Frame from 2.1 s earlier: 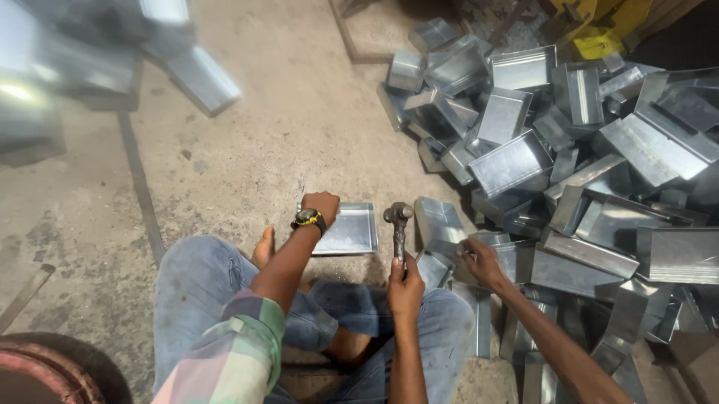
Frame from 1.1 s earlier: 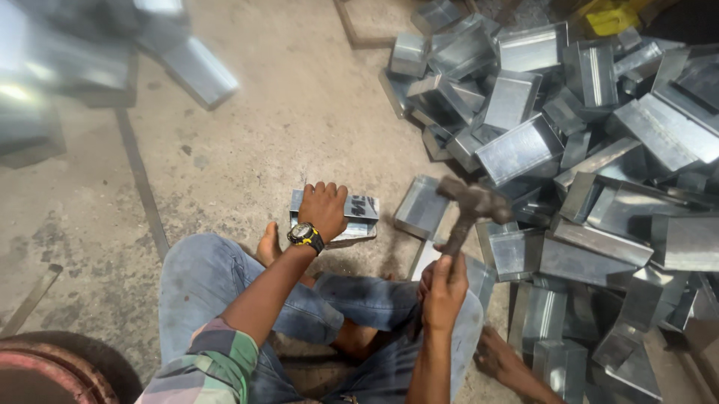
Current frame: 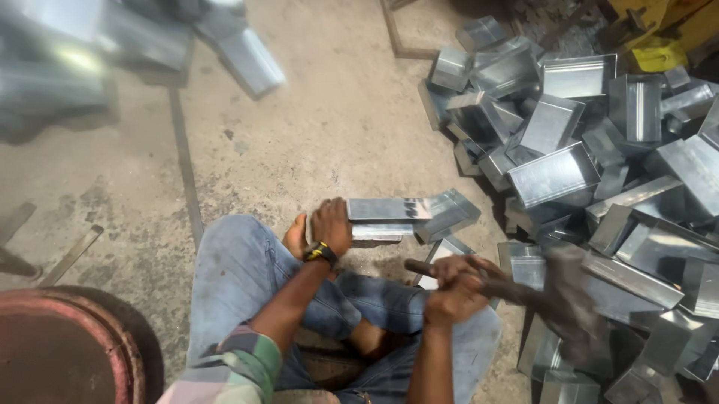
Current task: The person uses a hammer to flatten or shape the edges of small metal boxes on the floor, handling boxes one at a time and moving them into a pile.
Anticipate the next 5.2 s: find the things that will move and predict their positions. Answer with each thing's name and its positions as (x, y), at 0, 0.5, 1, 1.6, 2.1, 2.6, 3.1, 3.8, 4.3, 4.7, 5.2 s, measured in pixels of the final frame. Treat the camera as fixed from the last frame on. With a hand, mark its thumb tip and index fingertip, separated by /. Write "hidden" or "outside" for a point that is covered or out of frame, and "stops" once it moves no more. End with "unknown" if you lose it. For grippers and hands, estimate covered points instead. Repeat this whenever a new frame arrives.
ball-peen hammer: (534, 299) (399, 216) (424, 179) (387, 215) (463, 237) (592, 297) (445, 233) (546, 305) (443, 255) (440, 253) (374, 228)
sheet metal box with black markings: (388, 213) (389, 210) (394, 211) (392, 212) (379, 195) (360, 217) (363, 215) (377, 215) (390, 215) stops
left hand: (347, 224)/(341, 202) (352, 224)/(344, 202) (353, 224)/(348, 204) (349, 220)/(344, 202) (365, 192)/(359, 174) (384, 227)/(381, 188) (375, 219)/(372, 205) (335, 221)/(332, 196) (346, 215)/(341, 208) (345, 217)/(342, 208) (348, 226)/(341, 210)
right hand: (470, 276)/(471, 261) (386, 241)/(397, 238) (395, 204)/(397, 202) (390, 254)/(401, 230) (437, 269)/(448, 262) (543, 308)/(553, 282) (436, 261)/(445, 248) (487, 306)/(509, 285) (413, 269)/(419, 258) (413, 266)/(416, 257) (369, 248)/(383, 231)

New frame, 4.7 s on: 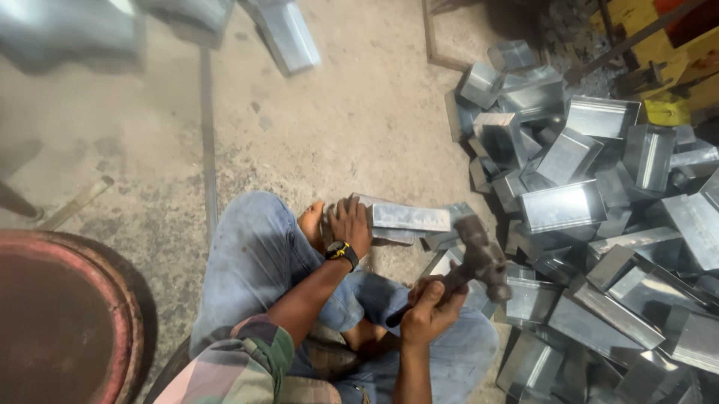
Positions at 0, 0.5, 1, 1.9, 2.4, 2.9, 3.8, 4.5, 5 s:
ball-peen hammer: (463, 273) (399, 236) (402, 215) (441, 258) (419, 260) (470, 269) (499, 304) (467, 282) (492, 264)
sheet metal box with black markings: (410, 221) (409, 220) (412, 223) (412, 215) (410, 220) (336, 41) hidden hidden hidden
shallow sheet metal box: (456, 221) (456, 221) (456, 221) (456, 221) (456, 221) (456, 221) (473, 233) (406, 217) (405, 206)
left hand: (364, 218)/(362, 208) (365, 226)/(362, 209) (363, 220)/(361, 206) (364, 214)/(361, 205) (365, 221)/(359, 211) (315, 85)/(315, 92) (441, 257)/(447, 244) (365, 232)/(368, 223) (400, 206)/(394, 174)
right hand: (435, 281)/(437, 272) (391, 254)/(407, 240) (396, 238)/(409, 217) (413, 276)/(426, 267) (406, 278)/(426, 261) (450, 286)/(472, 277) (477, 315)/(495, 312) (452, 297)/(471, 286) (464, 291)/(490, 278)

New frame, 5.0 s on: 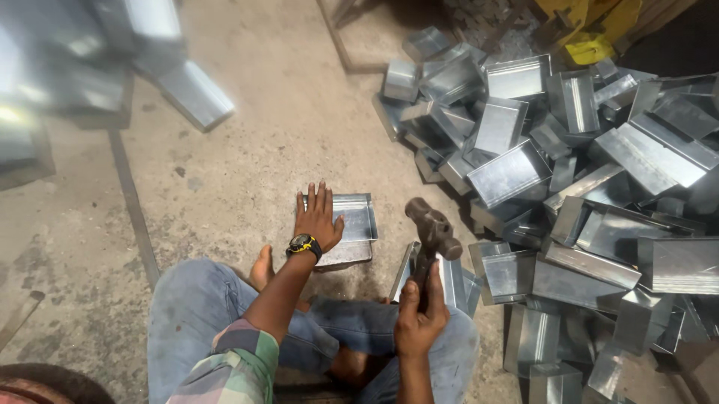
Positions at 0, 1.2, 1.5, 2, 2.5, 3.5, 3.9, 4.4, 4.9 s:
ball-peen hammer: (428, 249) (400, 227) (407, 240) (409, 240) (394, 252) (424, 239) (464, 239) (418, 246) (475, 269)
shallow sheet metal box: (337, 218) (331, 244) (333, 244) (330, 221) (333, 222) (336, 226) (336, 233) (335, 232) (336, 227)
left hand: (340, 217)/(325, 189) (330, 253)/(325, 213) (333, 230)/(327, 215) (350, 237)/(333, 195) (347, 232)/(332, 190) (331, 227)/(334, 217) (332, 234)/(333, 224) (329, 227)/(332, 219) (298, 239)/(288, 218)
right hand: (410, 284)/(431, 263) (392, 257)/(406, 235) (400, 267)/(413, 246) (406, 276)/(421, 253) (388, 274)/(400, 254) (413, 273)/(432, 252) (431, 262)/(458, 242) (405, 278)/(421, 255) (438, 294)/(469, 275)

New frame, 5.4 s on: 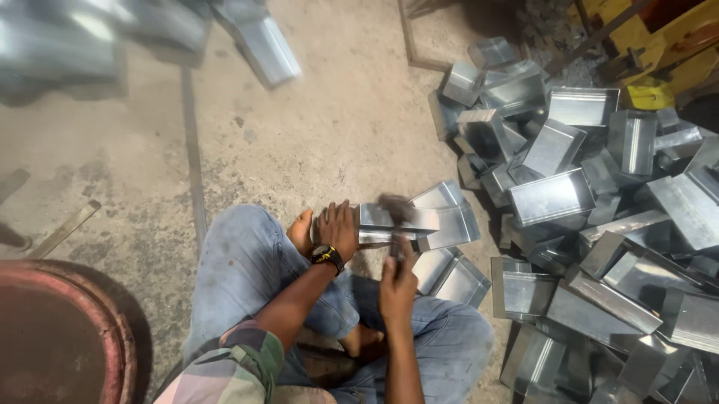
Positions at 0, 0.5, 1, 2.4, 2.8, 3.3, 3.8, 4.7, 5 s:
ball-peen hammer: (398, 227) (420, 230) (442, 228) (489, 277) (447, 264) (421, 247) (460, 253) (423, 231) (476, 245)
shallow sheet metal box: (398, 221) (391, 213) (386, 220) (369, 227) (369, 226) (370, 222) (405, 221) (400, 220) (394, 227)
left hand: (353, 228)/(350, 207) (357, 216)/(354, 199) (381, 210)/(385, 200) (370, 226)/(369, 216) (370, 226)/(370, 215) (372, 224)/(375, 212) (367, 232)/(366, 217) (368, 232)/(368, 214) (390, 223)/(397, 212)
right hand: (395, 260)/(413, 237) (408, 266)/(430, 242) (437, 265)/(459, 238) (455, 298)/(483, 279) (428, 288)/(449, 269) (416, 278)/(433, 255) (427, 288)/(460, 260) (417, 271)/(433, 242) (457, 279)/(482, 256)

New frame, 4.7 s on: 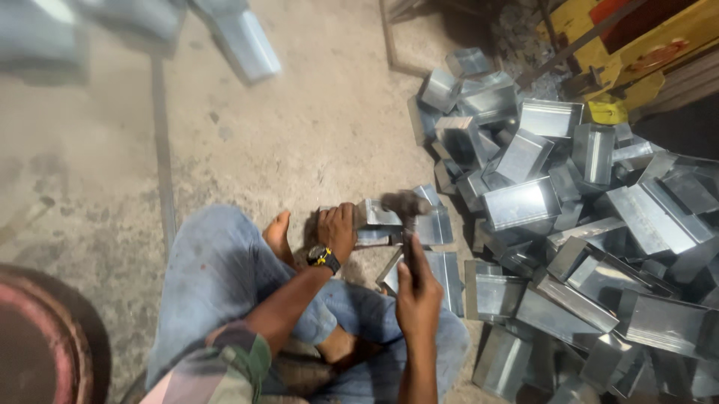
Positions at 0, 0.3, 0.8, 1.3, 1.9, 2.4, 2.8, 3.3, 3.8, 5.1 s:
ball-peen hammer: (409, 227) (459, 241) (445, 250) (391, 239) (419, 250) (429, 253) (437, 268) (443, 273) (443, 273) (409, 248)
shallow sheet metal box: (384, 217) (378, 223) (382, 228) (376, 219) (340, 163) hidden hidden hidden hidden hidden
shallow sheet metal box: (433, 228) (433, 228) (433, 228) (433, 228) (433, 228) (433, 228) (433, 228) (433, 228) (404, 227) (365, 215)
rectangular steel anvil block: (362, 233) (362, 233) (362, 233) (362, 233) (362, 233) (362, 233) (364, 226) (380, 239) stops
left hand: (352, 227)/(353, 209) (374, 219)/(382, 208) (340, 231)/(338, 213) (340, 229)/(336, 217) (313, 181)/(317, 190) (294, 97)/(272, 81) (323, 196)/(316, 200) (387, 233)/(387, 212) (355, 242)/(362, 241) (368, 213)/(365, 181)
right hand: (402, 265)/(418, 238) (440, 274)/(463, 252) (423, 285)/(452, 264) (371, 269)/(390, 249) (400, 270)/(422, 259) (409, 270)/(431, 263) (415, 287)/(438, 276) (421, 290)/(443, 282) (424, 291)/(444, 282) (401, 274)/(416, 257)

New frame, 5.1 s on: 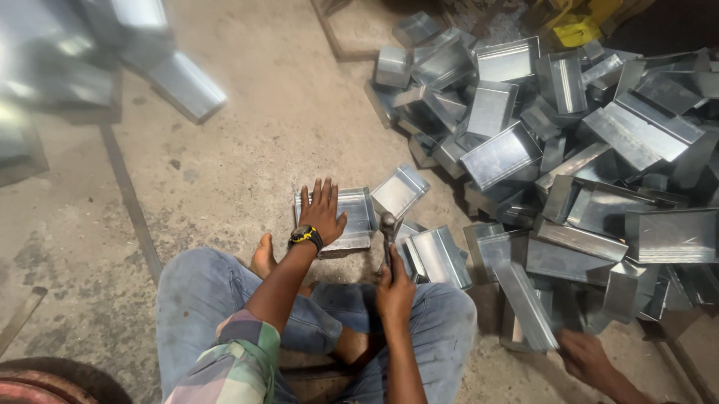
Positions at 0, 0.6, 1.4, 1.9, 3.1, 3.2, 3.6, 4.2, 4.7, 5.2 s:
ball-peen hammer: (389, 238) (401, 240) (413, 239) (400, 248) (393, 236) (408, 239) (404, 240) (352, 239) (402, 239) (375, 229)
shallow sheet metal box: (336, 219) (343, 223) (339, 223) (338, 239) (335, 223) (335, 226) (334, 231) (351, 226) (352, 225) (325, 228)
left hand: (345, 215)/(333, 185) (345, 234)/(341, 209) (345, 240)/(337, 199) (335, 221)/(334, 210) (338, 231)/(339, 216) (337, 231)/(340, 215) (331, 233)/(333, 208) (314, 242)/(306, 224) (315, 225)/(310, 205) (324, 216)/(326, 209)
right hand: (388, 266)/(398, 245) (397, 269)/(409, 250) (404, 274)/(417, 255) (396, 273)/(406, 255) (392, 267)/(402, 248) (401, 270)/(411, 252) (400, 268)/(411, 249) (354, 272)/(362, 249) (389, 276)/(409, 249) (384, 262)/(392, 232)

